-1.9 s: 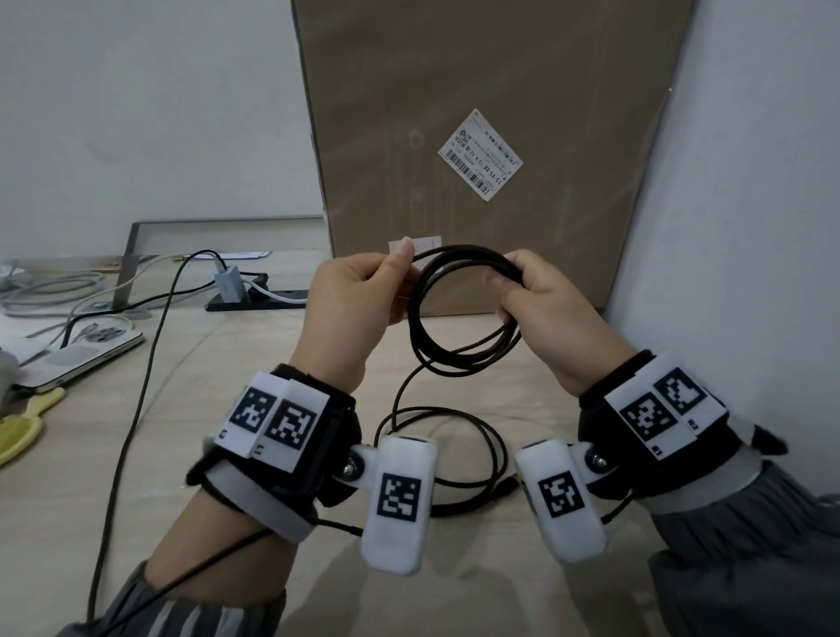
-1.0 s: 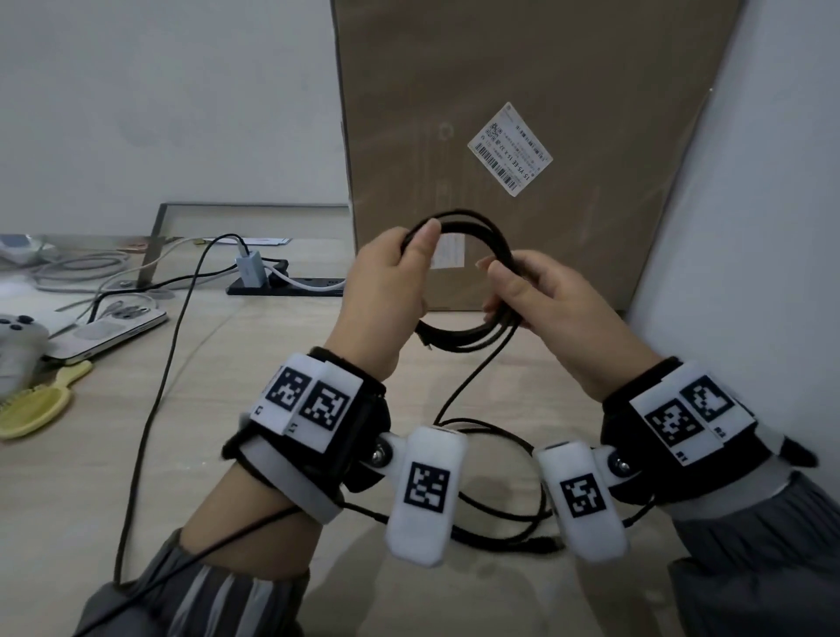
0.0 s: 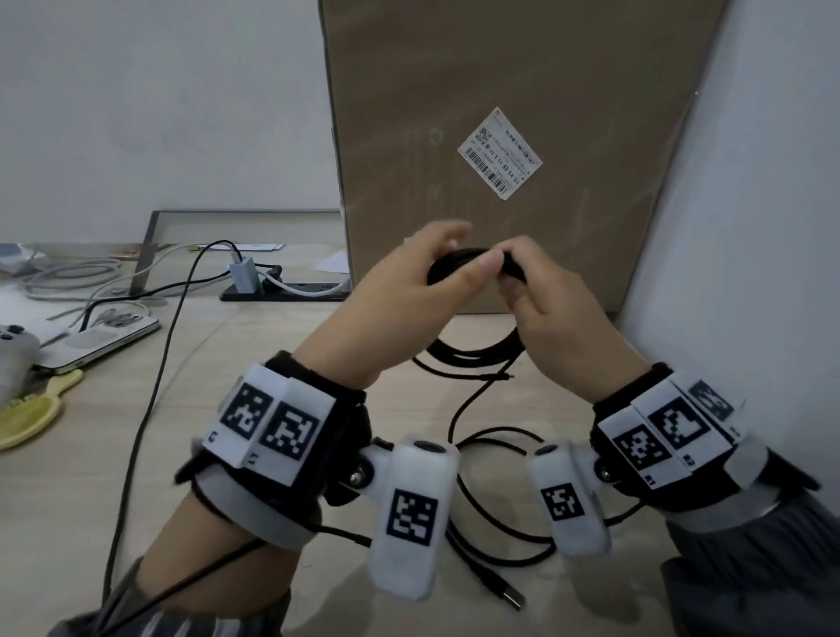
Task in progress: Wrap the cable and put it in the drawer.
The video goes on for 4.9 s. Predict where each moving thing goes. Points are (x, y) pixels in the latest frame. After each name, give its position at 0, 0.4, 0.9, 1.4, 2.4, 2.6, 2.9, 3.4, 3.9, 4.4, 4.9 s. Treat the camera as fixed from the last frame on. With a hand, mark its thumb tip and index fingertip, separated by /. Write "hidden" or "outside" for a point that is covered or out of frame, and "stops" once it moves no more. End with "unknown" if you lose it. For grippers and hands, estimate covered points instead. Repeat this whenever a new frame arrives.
black USB cable: (472, 313) (479, 302) (495, 292) (461, 302) (449, 304) (450, 305) (448, 309) (432, 317) (423, 285) (459, 275) (490, 293)
left hand: (493, 249)/(484, 224) (448, 229)/(443, 287) (450, 236)/(469, 279) (453, 226)/(437, 274) (445, 228)/(410, 280) (449, 228)/(424, 284) (453, 226)/(445, 284) (430, 226)/(420, 282) (375, 218)/(383, 261) (397, 203)/(417, 256) (444, 260)/(467, 290)
right hand: (498, 269)/(480, 262) (495, 269)/(481, 249) (512, 256)/(503, 258) (482, 266)/(484, 248) (509, 261)/(488, 241) (500, 267)/(465, 246) (499, 279)/(458, 251) (478, 278)/(445, 257) (481, 284)/(455, 303) (505, 232)/(482, 259) (527, 233)/(513, 259)

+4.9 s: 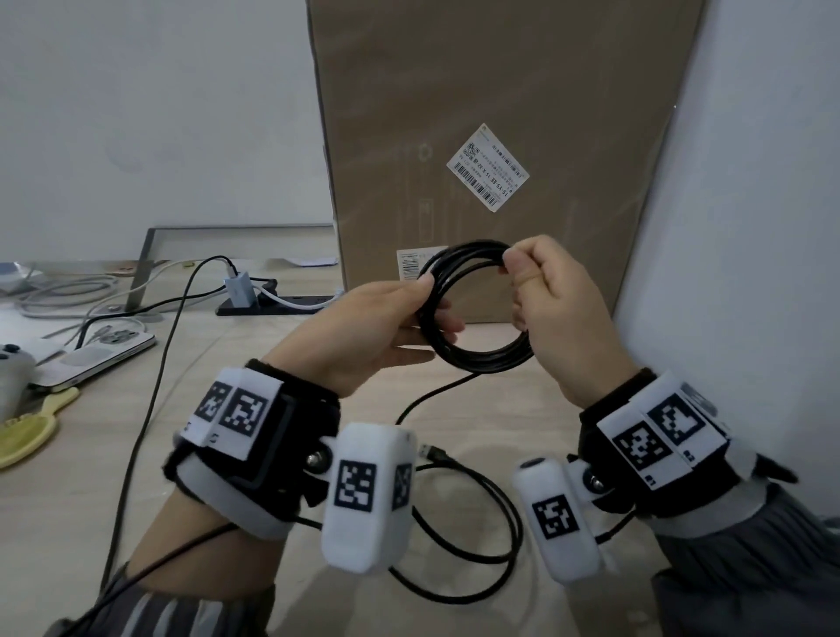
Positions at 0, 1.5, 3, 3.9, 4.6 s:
black USB cable: (478, 306) (477, 358) (777, 609) hidden hidden
left hand: (432, 274)/(455, 303) (509, 254)/(510, 308) (783, 321)/(709, 538) unknown
right hand: (511, 248)/(499, 272) (488, 299)/(473, 310) outside unknown

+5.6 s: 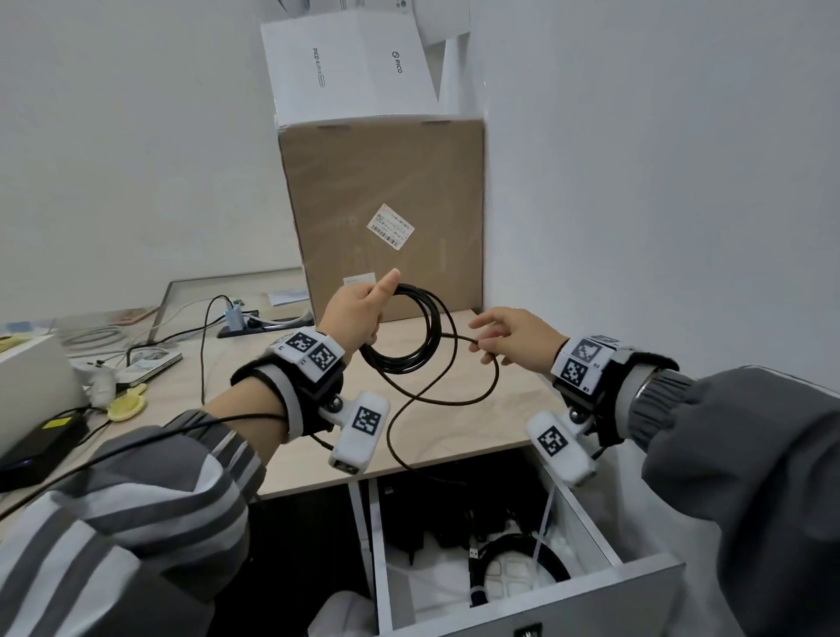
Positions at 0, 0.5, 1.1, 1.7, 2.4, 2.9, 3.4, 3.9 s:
black USB cable: (403, 332) (390, 347) (426, 394) (436, 384) (446, 375) (423, 327) (441, 347) (436, 324)
left hand: (397, 269)/(378, 305) (390, 287)/(370, 321) (449, 335)/(422, 368) (421, 311)/(422, 339) (419, 311)/(436, 318) (400, 265)/(393, 310) (433, 283)/(440, 318) (421, 265)/(409, 311)
right hand: (481, 341)/(470, 327) (519, 316)/(505, 314) (458, 308)/(449, 307) (429, 329)/(425, 330) (445, 343)/(441, 350) (440, 316)/(440, 321) (446, 318)/(445, 321) (446, 308)/(445, 318)

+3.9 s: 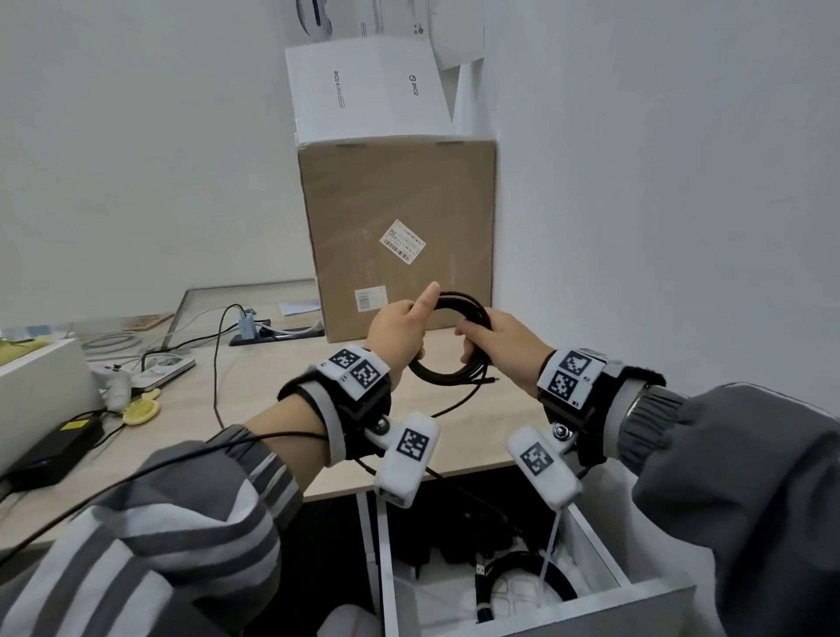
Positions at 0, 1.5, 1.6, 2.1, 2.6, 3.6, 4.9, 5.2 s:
black USB cable: (449, 339) (446, 376) (439, 368) (436, 363) (430, 364) (406, 340) (440, 390) (428, 378)
left hand: (437, 281)/(423, 325) (460, 305)/(435, 350) (443, 297)/(423, 340) (428, 293)/(408, 335) (407, 302)/(406, 343) (399, 288)/(390, 320) (438, 334)/(433, 364) (420, 332)/(417, 350)
right hand: (460, 323)/(458, 333) (450, 352)/(451, 348) (465, 347)/(464, 333) (478, 356)/(476, 350) (474, 359)/(477, 361) (512, 361)/(508, 367) (450, 335)/(443, 343) (475, 372)/(461, 357)

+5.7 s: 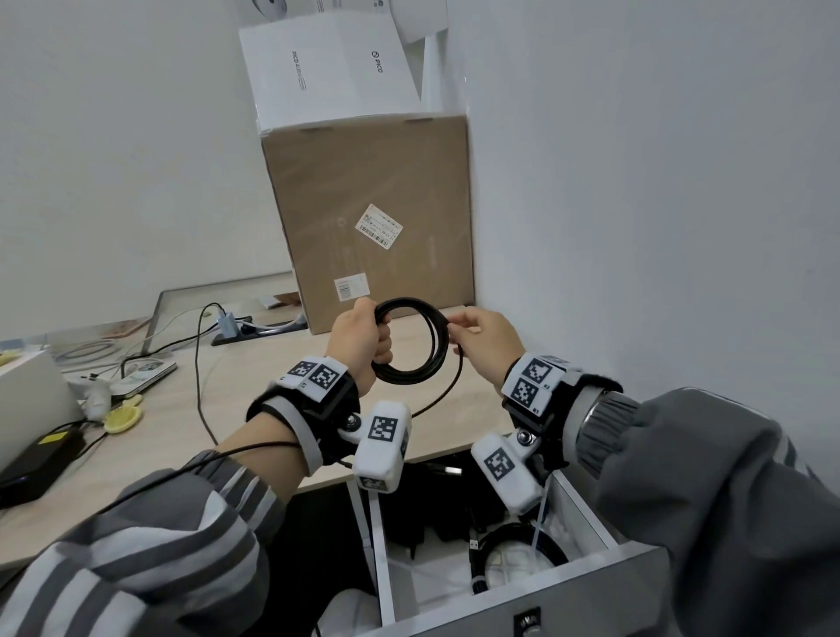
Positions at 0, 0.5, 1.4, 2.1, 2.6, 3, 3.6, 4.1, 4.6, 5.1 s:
black USB cable: (408, 341) (419, 341) (416, 393) (433, 374) (450, 376) (445, 378) (450, 376) (441, 358) (432, 391) (399, 347)
left hand: (373, 313)/(385, 321) (384, 315)/(396, 324) (437, 335)/(410, 367) (438, 328)/(428, 352) (441, 353)/(428, 372) (447, 334)/(429, 353) (448, 341)/(440, 361) (424, 315)/(424, 345) (444, 327)/(430, 369) (372, 294)/(376, 334)
right hand: (451, 324)/(438, 325) (437, 312)/(433, 321) (430, 368)/(420, 351) (431, 340)/(435, 343) (448, 344)/(454, 346) (442, 347)/(441, 350) (453, 339)/(458, 344) (453, 335)/(451, 338) (431, 354)/(430, 354) (468, 346)/(474, 338)

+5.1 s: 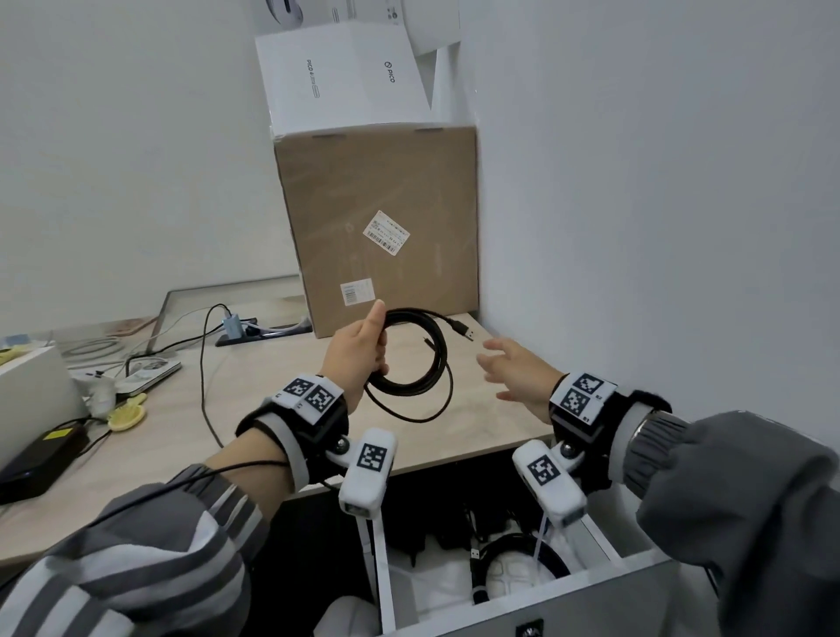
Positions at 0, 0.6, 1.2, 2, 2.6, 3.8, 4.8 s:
black USB cable: (407, 353) (410, 359) (411, 392) (400, 361) (428, 403) (444, 406) (443, 470)
left hand: (381, 300)/(384, 340) (379, 304)/(383, 346) (399, 332)/(393, 369) (371, 307)/(376, 347) (428, 341)/(412, 379) (417, 369)/(435, 396) (443, 407)/(423, 445)
right hand: (475, 354)/(480, 346) (475, 347)/(456, 356) (464, 348)/(453, 344) (484, 352)/(478, 347) (459, 361)/(453, 362) (459, 371)/(447, 376) (479, 435)/(484, 450)

